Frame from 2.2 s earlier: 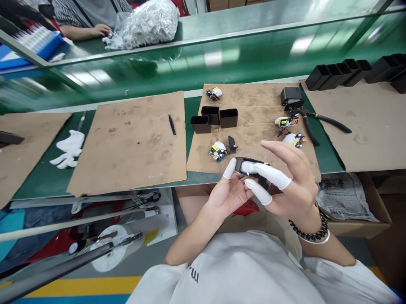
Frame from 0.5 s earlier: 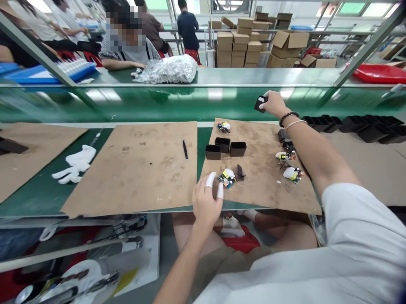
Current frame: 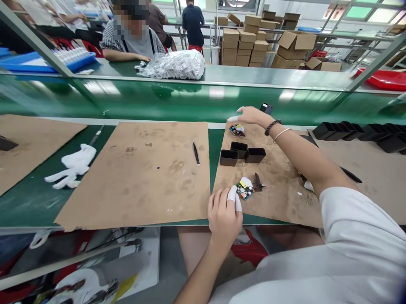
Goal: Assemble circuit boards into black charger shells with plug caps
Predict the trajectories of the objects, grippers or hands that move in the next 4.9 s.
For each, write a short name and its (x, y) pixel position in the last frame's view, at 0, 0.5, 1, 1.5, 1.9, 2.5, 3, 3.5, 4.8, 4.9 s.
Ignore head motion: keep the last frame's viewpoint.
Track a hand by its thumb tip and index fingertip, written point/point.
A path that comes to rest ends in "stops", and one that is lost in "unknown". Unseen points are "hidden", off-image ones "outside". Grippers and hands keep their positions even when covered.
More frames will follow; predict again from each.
circuit board with wired plug cap: (237, 130) (242, 132) (231, 129) (239, 128) (288, 154) (292, 184) (337, 227) (387, 271) (368, 262) (364, 261)
black charger shell: (228, 157) (228, 157) (228, 157) (228, 157) (230, 156) (279, 203) (293, 212) (319, 235) (314, 240) (312, 240)
left hand: (233, 197)/(237, 187) (232, 196)/(235, 187) (231, 196)/(234, 187) (229, 193)/(227, 180) (236, 160)/(223, 145) (288, 215)/(273, 189) (301, 228)/(295, 195) (325, 255)/(335, 214) (327, 260)/(331, 221) (323, 259)/(330, 222)
right hand: (234, 122)/(240, 114) (243, 130)/(247, 127) (237, 136)/(236, 128) (244, 132)/(241, 129) (288, 164)/(282, 152) (297, 191)/(287, 180) (326, 237)/(334, 211) (358, 265)/(384, 254) (366, 283)/(348, 238) (363, 286)/(344, 236)

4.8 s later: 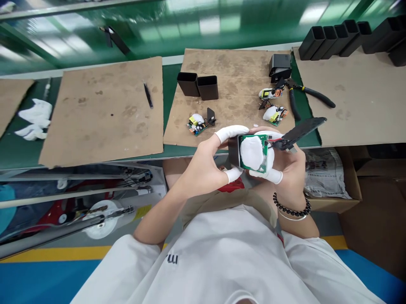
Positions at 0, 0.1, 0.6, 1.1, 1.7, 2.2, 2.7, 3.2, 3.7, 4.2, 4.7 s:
circuit board with wired plug cap: (254, 153) (252, 154) (250, 155) (248, 160) (250, 160) (254, 159) (250, 158) (246, 158) (244, 160) (243, 161) (239, 155)
black charger shell: (234, 152) (233, 153) (232, 153) (234, 156) (236, 156) (236, 155) (232, 155) (230, 156) (231, 156) (240, 163) (237, 167)
left hand: (242, 166)/(251, 132) (240, 166)/(250, 133) (238, 168)/(248, 135) (248, 174)/(249, 138) (249, 172)/(250, 140) (246, 169)/(250, 138) (244, 170)/(248, 138) (239, 170)/(246, 140) (242, 170)/(245, 141) (240, 184)/(247, 149) (235, 179)/(246, 150)
right hand: (247, 170)/(254, 141) (245, 173)/(253, 141) (242, 174)/(253, 141) (242, 171)/(250, 146) (245, 170)/(253, 145) (247, 176)/(260, 147) (243, 179)/(254, 144) (240, 178)/(251, 145) (237, 175)/(247, 146) (256, 158)/(258, 124) (259, 152)/(253, 140)

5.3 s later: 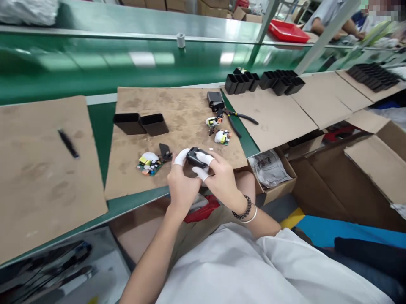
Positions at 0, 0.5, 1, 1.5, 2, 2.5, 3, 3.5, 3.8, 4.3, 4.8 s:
black charger shell: (197, 158) (200, 146) (194, 152) (191, 160) (192, 159) (193, 160) (200, 160) (204, 157) (201, 174) (189, 179) (172, 183)
left hand: (200, 168)/(189, 149) (144, 193)/(122, 179) (166, 187)/(152, 171) (204, 169)/(189, 151) (201, 168)/(188, 152) (201, 169)/(187, 151) (202, 170)/(191, 151) (187, 179)/(169, 158) (214, 182)/(194, 155) (214, 186)/(190, 160) (178, 188)/(173, 167)
right hand: (197, 163)/(195, 156) (198, 155)/(197, 150) (198, 157)/(198, 153) (204, 164)/(196, 150) (201, 164)/(199, 147) (195, 163)/(191, 153) (199, 164)/(194, 157) (201, 161)/(208, 153) (207, 166)/(215, 169) (201, 172)/(196, 172) (195, 177)/(195, 171)

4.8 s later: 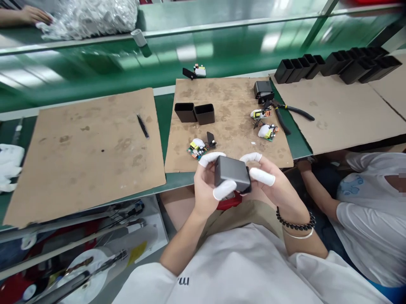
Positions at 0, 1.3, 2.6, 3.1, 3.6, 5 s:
black charger shell: (232, 173) (25, 79) stops
circuit board with wired plug cap: (199, 71) (164, 72) (237, 121) (237, 121) (237, 121) (233, 123)
bunch of black charger shells: (299, 68) (299, 68) (298, 70) (291, 75) (199, 88) (204, 87)
left hand: (231, 179)/(220, 157) (175, 163)/(166, 152) (172, 160)/(172, 155) (174, 159)/(174, 156) (174, 160)/(176, 156) (231, 167)/(214, 147)
right hand: (246, 171)/(242, 165) (166, 82)/(164, 74) (295, 55)/(302, 53) (285, 67)/(295, 61) (192, 96)/(199, 87) (237, 129)/(230, 121)

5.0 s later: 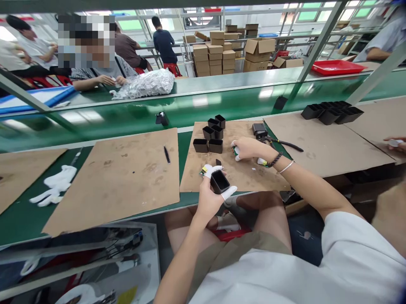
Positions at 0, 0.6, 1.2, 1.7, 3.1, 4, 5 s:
circuit board with wired plug cap: (236, 152) (225, 161) (238, 158) (234, 156) (266, 171) hidden (259, 183)
black charger shell: (219, 182) (220, 186) (216, 191) (222, 186) (247, 171) (250, 179) (246, 181)
left hand: (234, 186)/(221, 169) (234, 191)/(222, 174) (230, 193)/(218, 178) (239, 194)/(225, 173) (250, 182)/(246, 159) (250, 188)/(256, 166) (247, 189)/(252, 167)
right hand: (240, 157)/(233, 151) (246, 162)/(232, 147) (252, 158)/(243, 151) (239, 159)/(238, 157) (259, 181)/(271, 163) unknown

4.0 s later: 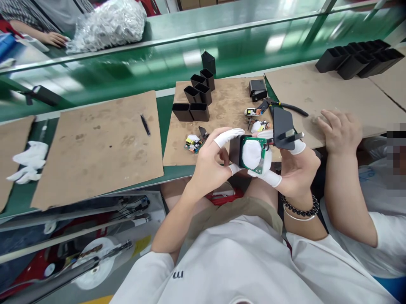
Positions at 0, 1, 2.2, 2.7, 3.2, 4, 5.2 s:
circuit board with wired plug cap: hidden (247, 155) (239, 159) (230, 162) hidden hidden hidden
black charger shell: (237, 151) (231, 153) (229, 157) (229, 171) (235, 147) (240, 137) (223, 160)
left hand: (237, 161)/(244, 135) (233, 162)/(238, 136) (234, 162)/(236, 140) (234, 194)/(236, 157) (231, 153)/(230, 138) (210, 171)/(207, 157) (239, 184)/(224, 144)

